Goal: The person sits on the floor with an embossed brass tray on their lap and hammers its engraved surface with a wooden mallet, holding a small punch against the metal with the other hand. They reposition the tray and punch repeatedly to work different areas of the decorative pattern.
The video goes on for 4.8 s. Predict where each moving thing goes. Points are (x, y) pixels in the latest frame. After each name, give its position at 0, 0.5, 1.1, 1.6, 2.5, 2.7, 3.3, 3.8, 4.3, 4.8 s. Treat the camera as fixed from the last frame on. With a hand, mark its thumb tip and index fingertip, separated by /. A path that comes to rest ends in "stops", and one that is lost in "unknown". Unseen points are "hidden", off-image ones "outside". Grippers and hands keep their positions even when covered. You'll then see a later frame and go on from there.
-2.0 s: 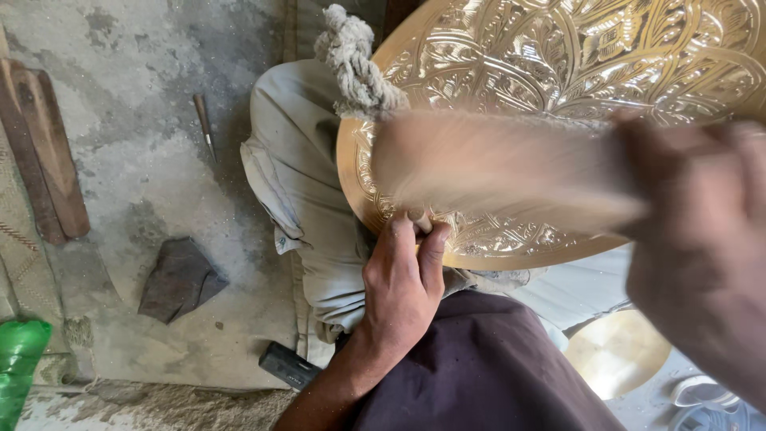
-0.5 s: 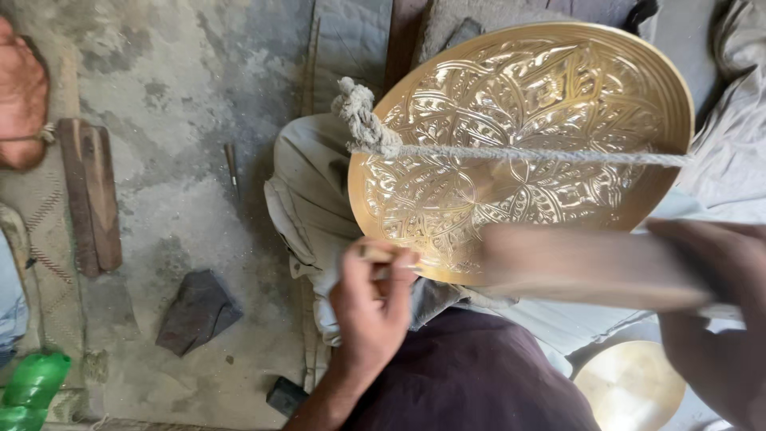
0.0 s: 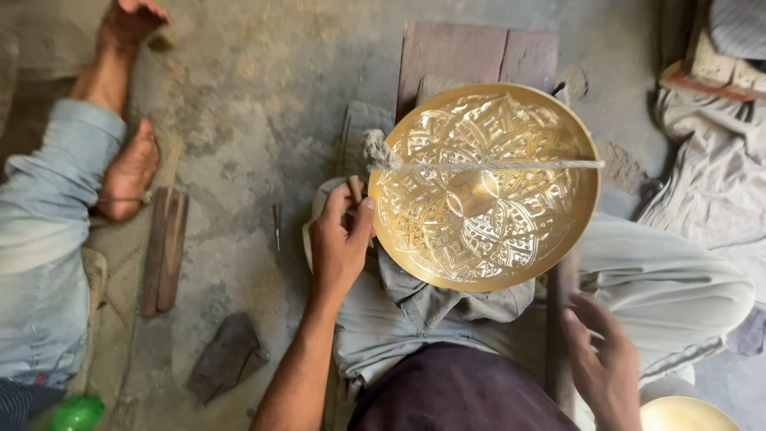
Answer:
engraved brass tray with rope across it: (483, 187) (467, 184) (471, 195) (503, 168) stops
wooden mallet: (561, 335) (548, 344) (548, 344) (540, 346) (629, 383) (641, 374) (571, 326) (563, 392) (618, 395) (665, 297)
small engraving punch: (357, 194) (375, 246) (372, 268) (386, 260) (512, 319) (498, 306) (486, 276) (491, 315) (500, 314) (443, 264)
left hand: (369, 203)/(363, 193) (397, 250)/(387, 252) (392, 262)/(384, 263) (407, 275)/(398, 257) (478, 311)/(510, 311) (478, 309)/(501, 299) (479, 299)/(485, 273) (460, 310)/(493, 313) (469, 310)/(504, 309) (461, 278)/(450, 256)
right hand: (568, 315)/(577, 296) (554, 185)/(564, 182) (543, 251)/(619, 228) (518, 334)/(556, 314) (588, 393)/(626, 373) (581, 385)/(632, 372) (610, 374)/(618, 326) (564, 417)/(608, 392) (570, 394)/(600, 377) (609, 360)/(654, 334)

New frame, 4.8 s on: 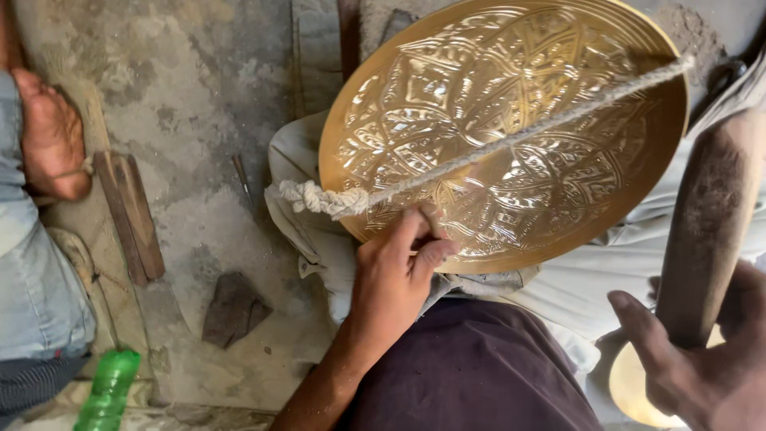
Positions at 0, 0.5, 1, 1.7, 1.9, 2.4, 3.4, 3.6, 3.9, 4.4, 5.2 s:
wooden mallet: (704, 245) (595, 198) (539, 158) (549, 188) (531, 205) (574, 212) (592, 210) (529, 221) (504, 205) (488, 206) (520, 215)
small engraving punch: (432, 224) (468, 218) (450, 222) (450, 222) (444, 236) (437, 223) (399, 244) (423, 256) (427, 248) (427, 253) (427, 260)
left hand: (454, 239)/(441, 213) (476, 241)/(469, 211) (467, 236)/(447, 221) (465, 234)/(448, 207) (463, 236)/(447, 214) (445, 239)/(429, 222) (424, 255)/(409, 249) (451, 248)/(429, 239) (450, 245)/(429, 232) (448, 247)/(432, 240) (451, 248)/(434, 231)
right hand: (619, 309)/(679, 278) (655, 251)/(664, 184) (640, 211)/(622, 129) (630, 224)/(619, 164) (633, 232)/(614, 171) (649, 239)/(648, 186) (620, 262)/(631, 201) (620, 238)/(594, 170) (585, 217)/(564, 154) (582, 211)/(553, 157) (611, 212)/(583, 170)

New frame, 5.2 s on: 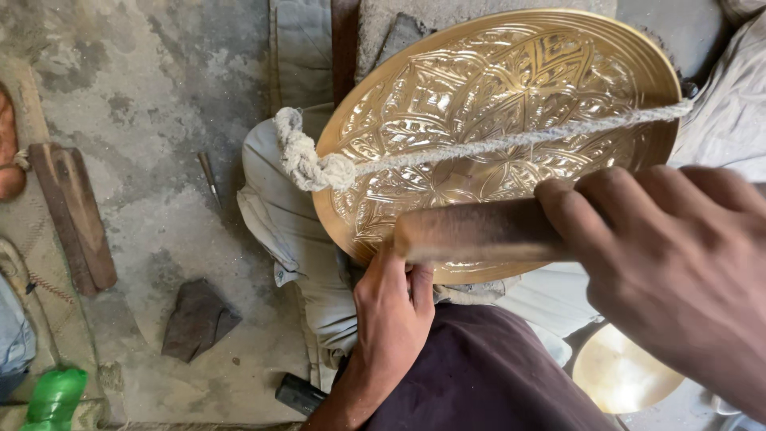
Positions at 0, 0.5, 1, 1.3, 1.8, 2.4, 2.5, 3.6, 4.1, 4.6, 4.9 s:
engraved brass tray with rope across it: (497, 146) (497, 146) (497, 146) (497, 146) (497, 146) (497, 146) (497, 146) (497, 146) (497, 146) (445, 165) (444, 147)
wooden mallet: (515, 231) (517, 219) (497, 232) (535, 224) (694, 251) (620, 281) (576, 287) (615, 306) (564, 272) (547, 324) (547, 324)
small engraving punch: (409, 267) (427, 257) (428, 253) (428, 250) (474, 239) (480, 254) (478, 252) (468, 258) (217, 177) (254, 125) (251, 132)
left hand: (434, 255)/(416, 238) (448, 256)/(428, 247) (446, 261)/(433, 249) (449, 256)/(430, 243) (471, 259)/(475, 226) (455, 266)/(472, 245) (455, 267)/(476, 241) (447, 272)/(466, 251) (254, 177)/(226, 145) (290, 115)/(284, 88) (274, 139)/(263, 123)
right hand: (588, 223)/(564, 182) (594, 223)/(566, 163) (592, 224)/(557, 175) (613, 233)/(572, 181) (627, 302)/(653, 270) (583, 331)/(610, 286) (579, 327)/(615, 288) (557, 326)/(585, 298) (549, 267)/(571, 249) (559, 114)/(586, 94) (497, 204)/(567, 172)

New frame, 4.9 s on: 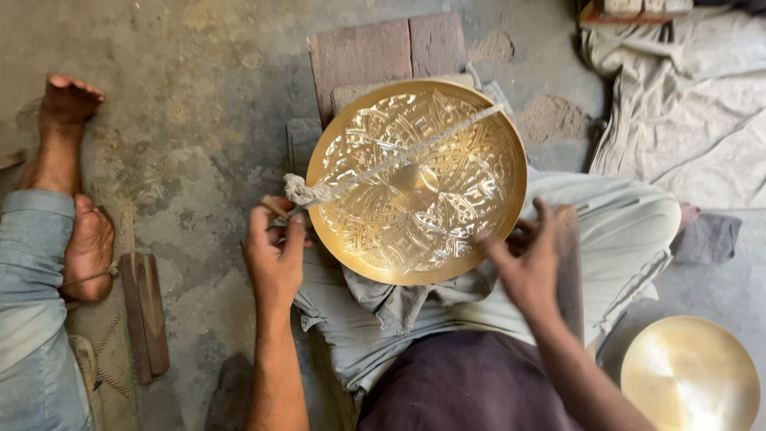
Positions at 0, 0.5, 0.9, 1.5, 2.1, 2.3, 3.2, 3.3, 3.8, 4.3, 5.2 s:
engraved brass tray with rope across it: (416, 182) (424, 157) stops
wooden mallet: (569, 281) (571, 281) (675, 271) (596, 264) (679, 294) (683, 303) (614, 303) (675, 269) (539, 210) (479, 199) (483, 202)
small engraving punch: (280, 212) (404, 251) (493, 245) (495, 270) (507, 278) (517, 286) (510, 282) (513, 277) (459, 254) (459, 263) (460, 281)
left hand: (297, 214)/(288, 205) (421, 264)/(412, 247) (495, 269)/(492, 237) (496, 289)/(504, 260) (500, 299)/(511, 267) (500, 300)/(521, 278) (492, 296)/(512, 270) (487, 288)/(506, 266) (479, 270)/(462, 250) (470, 275)/(456, 270) (478, 267)/(459, 268)
right hand: (485, 235)/(534, 198) (544, 310)/(593, 280) (604, 317)/(648, 286) (627, 276)/(624, 247) (626, 314)/(646, 295) (624, 322)/(641, 304) (652, 322)/(652, 311) (656, 301)/(652, 279) (612, 230)/(582, 193) (542, 175)/(506, 141) (556, 185)/(503, 157)

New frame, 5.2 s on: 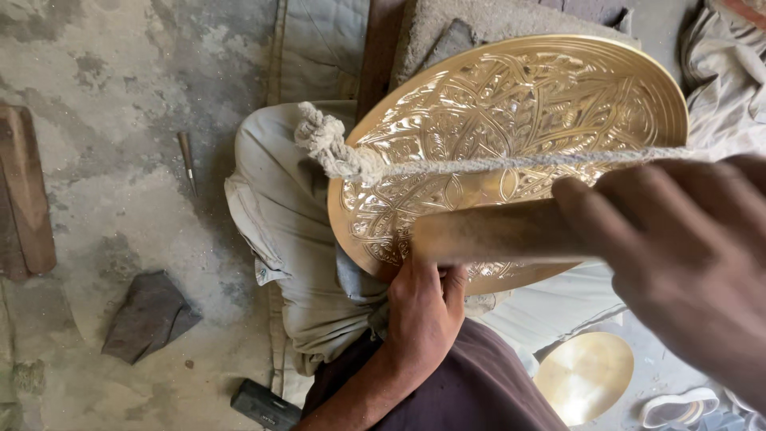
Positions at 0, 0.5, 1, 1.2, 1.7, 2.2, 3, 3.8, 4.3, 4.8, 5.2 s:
wooden mallet: (533, 231) (538, 225) (535, 225) (518, 216) (521, 221) (528, 233) (521, 219) (515, 244) (530, 263) (651, 283) (583, 285)
small engraving punch: (443, 269) (446, 261) (446, 259) (445, 259) (444, 260) (444, 264) (442, 259) (434, 266) (429, 270) (496, 262) (489, 262)
left hand: (467, 262)/(447, 255) (471, 261)/(450, 257) (471, 263)/(448, 262) (469, 262)/(447, 258) (468, 264)/(447, 256) (465, 267)/(443, 260) (459, 268)/(443, 255) (455, 270)/(440, 260) (447, 266)/(436, 243) (484, 284)/(500, 249) (479, 288)/(486, 256)
right hand: (616, 234)/(578, 179) (617, 226)/(567, 164) (605, 221)/(568, 171) (599, 215)/(575, 162) (604, 216)/(583, 168) (606, 226)/(579, 173) (610, 242)/(572, 177) (615, 258)/(578, 202) (620, 304)/(590, 239) (628, 320)/(639, 296) (623, 316)/(614, 288)

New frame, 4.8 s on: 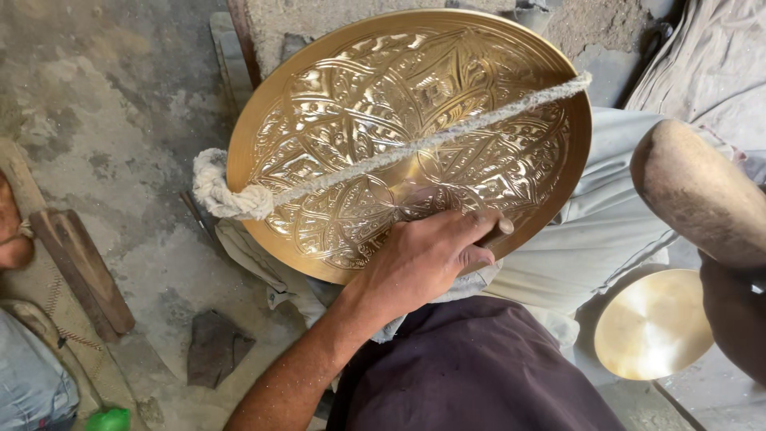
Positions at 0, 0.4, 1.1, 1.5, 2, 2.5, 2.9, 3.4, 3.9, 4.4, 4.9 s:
wooden mallet: (709, 204) (616, 229) (601, 237) (581, 227) (561, 233) (623, 214) (519, 218) (637, 213) (601, 188) (587, 201) (590, 221)
small engraving punch: (496, 231) (491, 232) (476, 235) (471, 233) (465, 231) (417, 212) (398, 196) (453, 199) (453, 211) (448, 214) (346, 214)
left hand: (491, 257)/(496, 217) (488, 262)/(486, 227) (477, 256)/(477, 221) (471, 257)/(469, 225) (466, 252)/(463, 222) (428, 230)/(421, 208) (420, 215)/(409, 194) (461, 224)/(453, 197) (458, 237)/(453, 207) (454, 237)/(454, 203) (370, 229)/(360, 221)
right hand: (689, 254)/(697, 223) (672, 253)/(654, 223) (646, 256)/(642, 220) (645, 267)/(633, 218) (615, 258)/(638, 200) (577, 253)/(612, 229) (499, 245)/(542, 217) (582, 247)/(622, 229) (609, 233)/(609, 184) (602, 243)/(624, 202) (584, 264)/(610, 225)

